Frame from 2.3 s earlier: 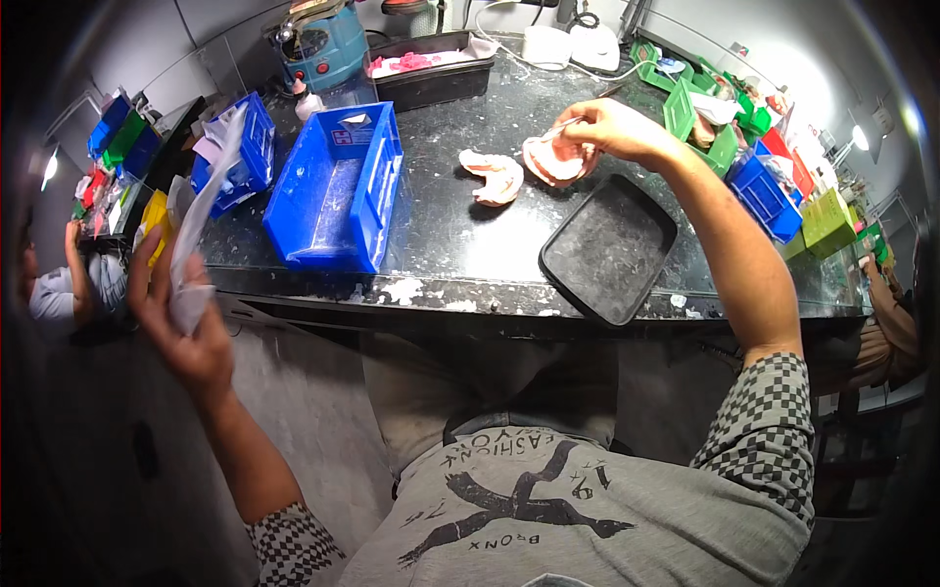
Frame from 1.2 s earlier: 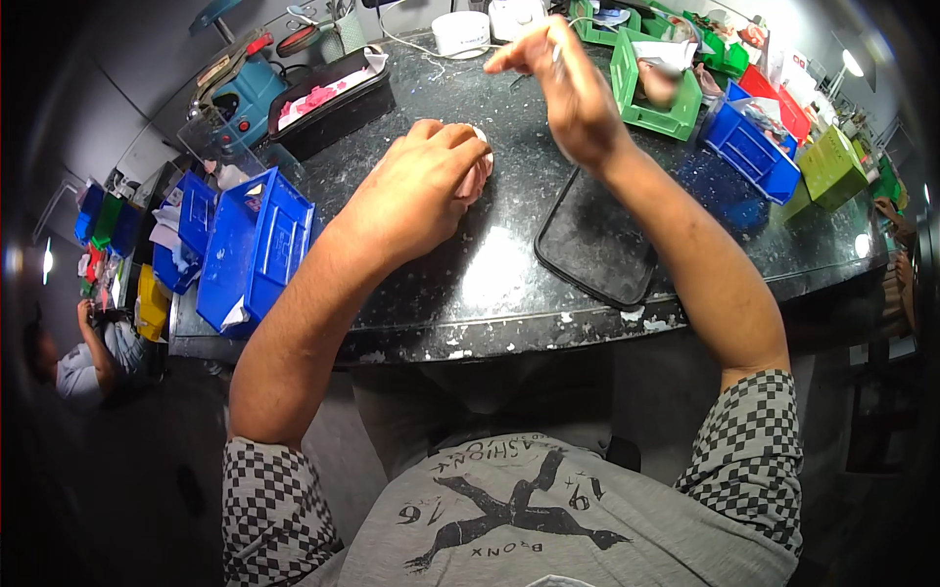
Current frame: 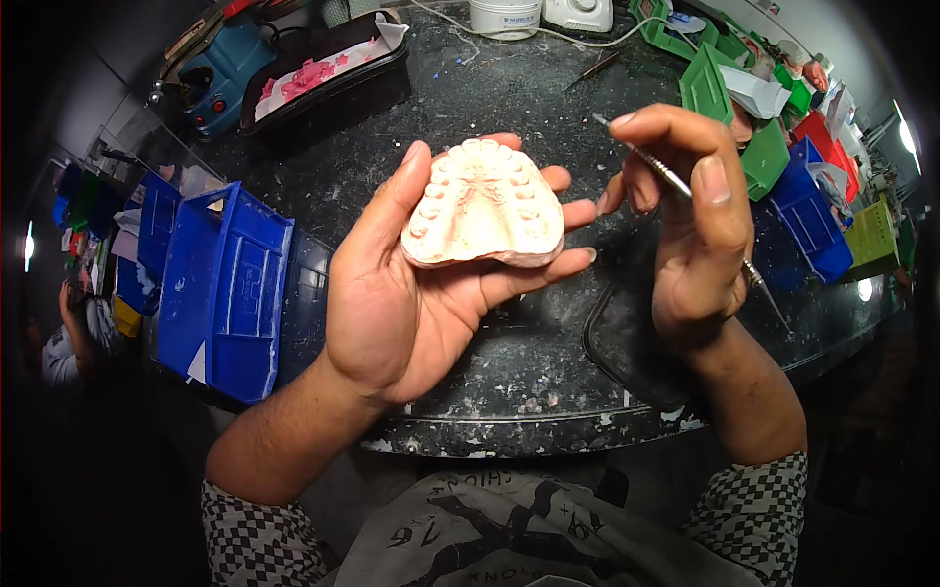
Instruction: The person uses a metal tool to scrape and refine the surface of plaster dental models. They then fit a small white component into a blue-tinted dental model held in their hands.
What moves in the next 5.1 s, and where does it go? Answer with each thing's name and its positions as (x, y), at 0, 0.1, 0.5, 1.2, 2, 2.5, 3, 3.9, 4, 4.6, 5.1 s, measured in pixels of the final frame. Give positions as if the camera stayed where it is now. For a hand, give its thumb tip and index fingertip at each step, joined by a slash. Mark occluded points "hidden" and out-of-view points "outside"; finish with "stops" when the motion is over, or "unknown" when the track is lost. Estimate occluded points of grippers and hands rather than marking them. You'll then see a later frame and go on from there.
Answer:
pink plaster upper dental model with thick base: (483, 208) (493, 223) (486, 259) (487, 285) (485, 292) (489, 294) (488, 296) (474, 304) stops
metal carving tool: (693, 203) (694, 205) (635, 257) (653, 265) (675, 263) (676, 265) (682, 267) (682, 268) (680, 269) (683, 277) (687, 291)
left hand: (401, 145)/(511, 135) (419, 147)/(536, 148) (398, 154)/(547, 169) (403, 157)/(553, 219) (398, 164)/(548, 229) (395, 168)/(547, 242) (394, 167)/(548, 228) (345, 160)/(541, 247) (342, 161)/(537, 250) (364, 174)/(535, 264) (349, 188)/(520, 250)
right hand: (708, 173)/(619, 127) (699, 176)/(637, 93) (582, 249)/(577, 222) (586, 262)/(587, 237) (599, 260)/(601, 240) (606, 256)/(608, 236) (608, 257)/(616, 234) (602, 260)/(598, 244) (600, 266)/(597, 248) (600, 279)/(595, 256) (611, 284)/(602, 268)

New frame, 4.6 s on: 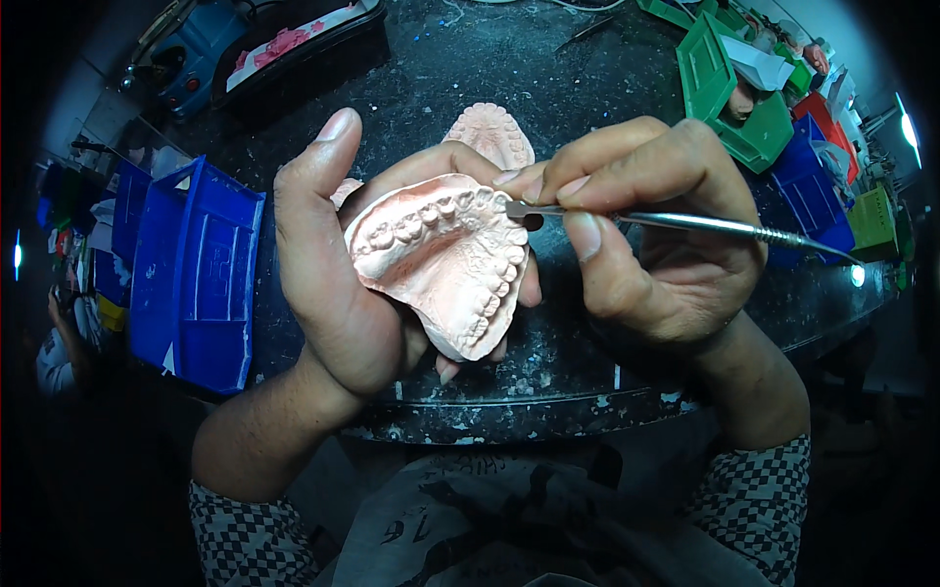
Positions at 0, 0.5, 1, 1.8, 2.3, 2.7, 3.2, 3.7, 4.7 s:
pink plaster upper dental model with thick base: (442, 263) (436, 258) (435, 259) (435, 258) (431, 259) (424, 264) (421, 247) (433, 228) (412, 237)
metal carving tool: (683, 222) (690, 236) (690, 236) (695, 234) (695, 230) (690, 234) (670, 172) (676, 184) (671, 222)
left hand: (320, 109)/(512, 212) (302, 122)/(495, 194) (301, 124)/(497, 198) (283, 134)/(497, 197) (289, 134)/(492, 205) (279, 153)/(483, 201) (289, 141)/(500, 178) (320, 149)/(463, 126) (255, 119)/(477, 161)
right hand: (588, 224)/(582, 195) (601, 229)/(591, 208) (592, 229)/(581, 208) (587, 240)/(580, 221) (580, 241)/(563, 219) (574, 245)/(553, 230) (629, 178)/(601, 146) (601, 189)/(604, 156) (579, 216)/(599, 184)

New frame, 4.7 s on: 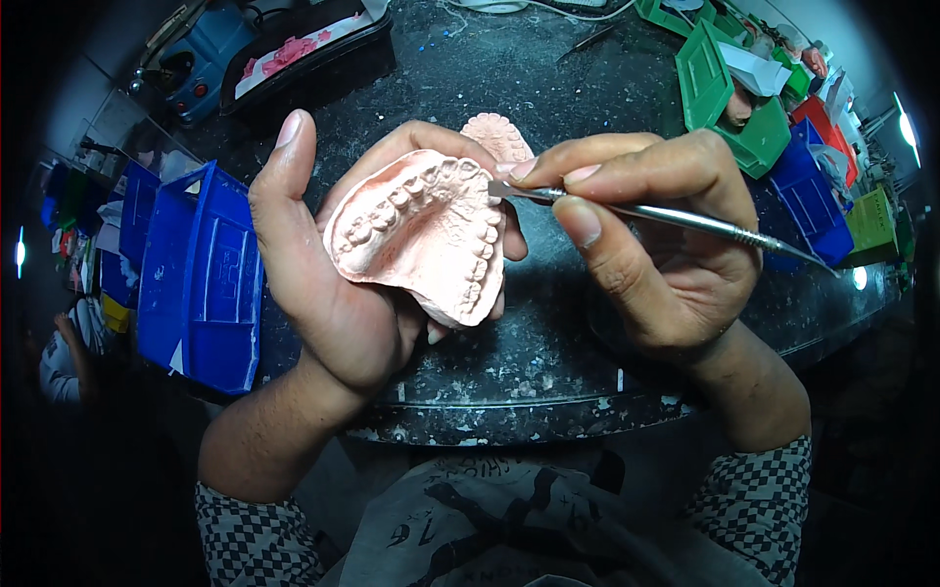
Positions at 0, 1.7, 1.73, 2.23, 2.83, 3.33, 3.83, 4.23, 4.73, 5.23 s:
pink plaster upper dental model with thick base: (421, 235) (575, 219) (564, 217) (563, 230) (540, 287) (506, 285) stops
metal carving tool: (665, 216) hidden hidden outside (542, 545) (682, 355) (688, 226) (674, 226) (661, 234) (663, 241)
white paper slip: (176, 358) (176, 358) (176, 358) (176, 358) (176, 358) (197, 329) (219, 304) (166, 291) (182, 285) (198, 278)
left hand: (278, 117)/(485, 162) (588, 236)/(582, 194) (570, 232)/(565, 194) (546, 229)/(537, 194) (555, 261)/(547, 247) (211, 321)/(169, 294) (253, 333)/(228, 310) (180, 322)/(174, 317) (217, 336)/(188, 331) (229, 325)/(202, 319)
right hand: (580, 212)/(597, 181) outside outside unknown

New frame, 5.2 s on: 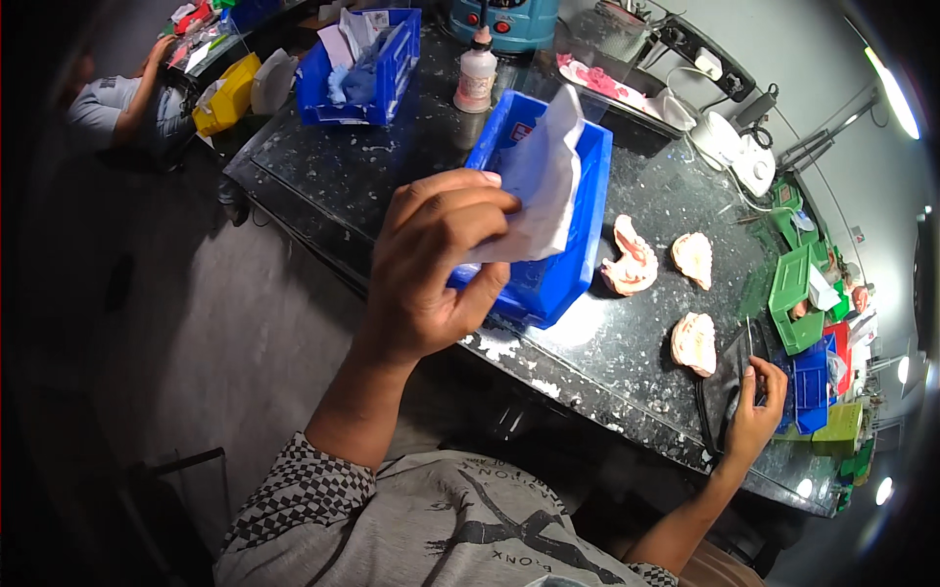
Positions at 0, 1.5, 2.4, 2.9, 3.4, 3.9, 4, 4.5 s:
metal carving tool: (752, 357) (806, 388) (696, 402) (694, 405) (682, 414) (688, 402) (690, 405) (678, 416)
blue-tinted dental model: (352, 82) (416, 132) (652, 328) (644, 325) (647, 327) (648, 326) (650, 329) (653, 315)
white paper slip: (536, 183) (578, 205) stops
left hand: (511, 248)/(497, 222) (397, 122)/(405, 70) (649, 332)/(662, 291) (650, 365)/(658, 290) (647, 373)/(662, 329) (653, 371)/(674, 318) (651, 372)/(668, 328) (641, 362)/(667, 316)
right hand: (754, 372)/(756, 365) (793, 394)/(791, 384) (675, 398)/(696, 382) (675, 407)/(707, 395) (655, 405)/(693, 400) (662, 394)/(697, 382) (662, 397)/(699, 388) (661, 405)/(690, 400)

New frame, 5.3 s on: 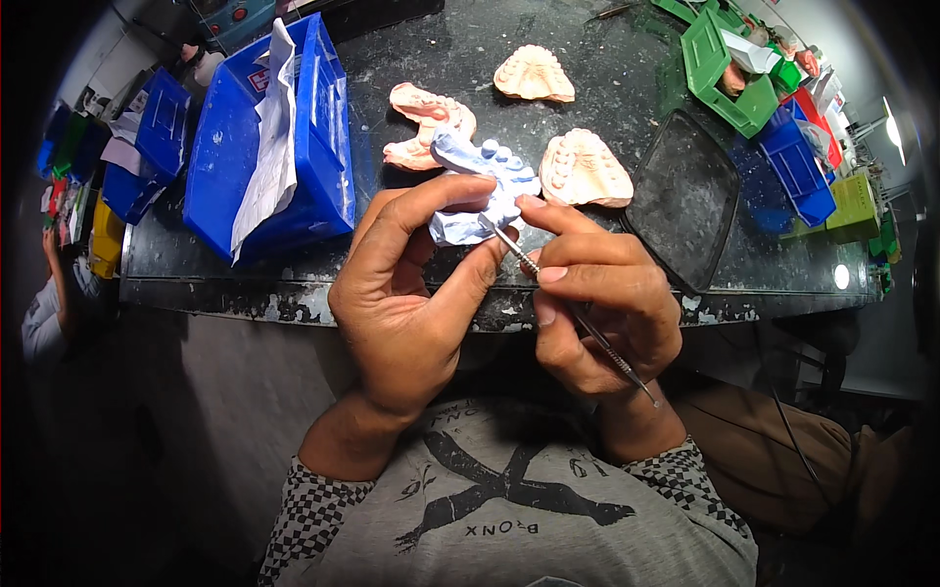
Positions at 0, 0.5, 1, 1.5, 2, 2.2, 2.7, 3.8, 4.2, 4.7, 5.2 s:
right hand: (548, 291)/(557, 268) (545, 293)/(560, 274) (553, 299)/(561, 279) (562, 297)/(567, 274) (552, 295)/(567, 276) (557, 295)/(569, 275) (562, 295)/(570, 269) (557, 295)/(568, 265) (563, 292)/(573, 263) stops

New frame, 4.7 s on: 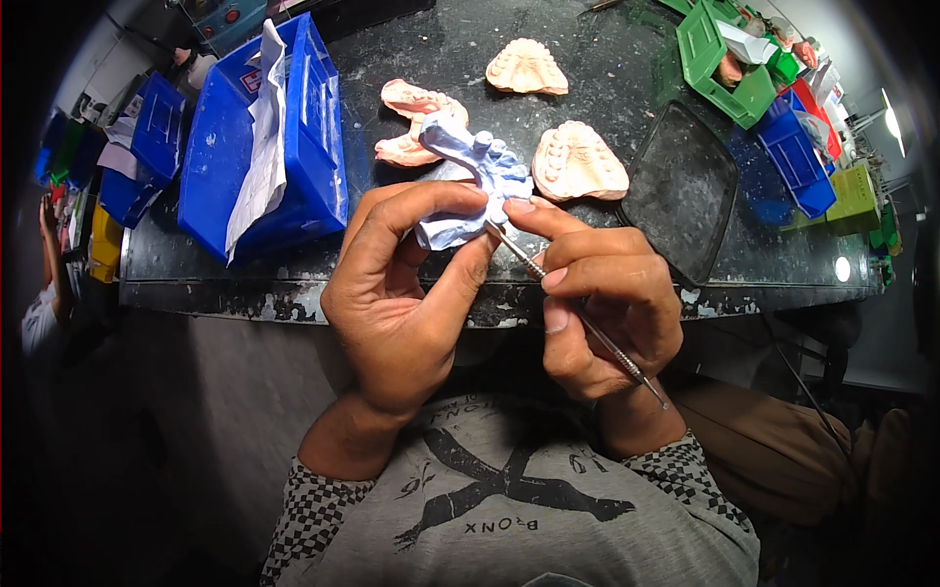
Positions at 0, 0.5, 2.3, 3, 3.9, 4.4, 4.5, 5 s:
metal carving tool: (577, 308) (580, 306) (574, 307) (577, 303) (577, 296) (569, 290) stops
left hand: (482, 246)/(466, 192) (492, 250)/(469, 196) (484, 243)/(468, 196) (483, 242)/(470, 192) (480, 233)/(462, 153) (478, 233)/(459, 159) (481, 236)/(462, 161) unknown
right hand: (557, 294)/(560, 272) (561, 294)/(565, 266) (556, 296)/(554, 271) (547, 288)/(559, 272) (544, 280)/(556, 258) (546, 277)/(548, 257) (542, 276)/(548, 257) (528, 283)/(543, 259)

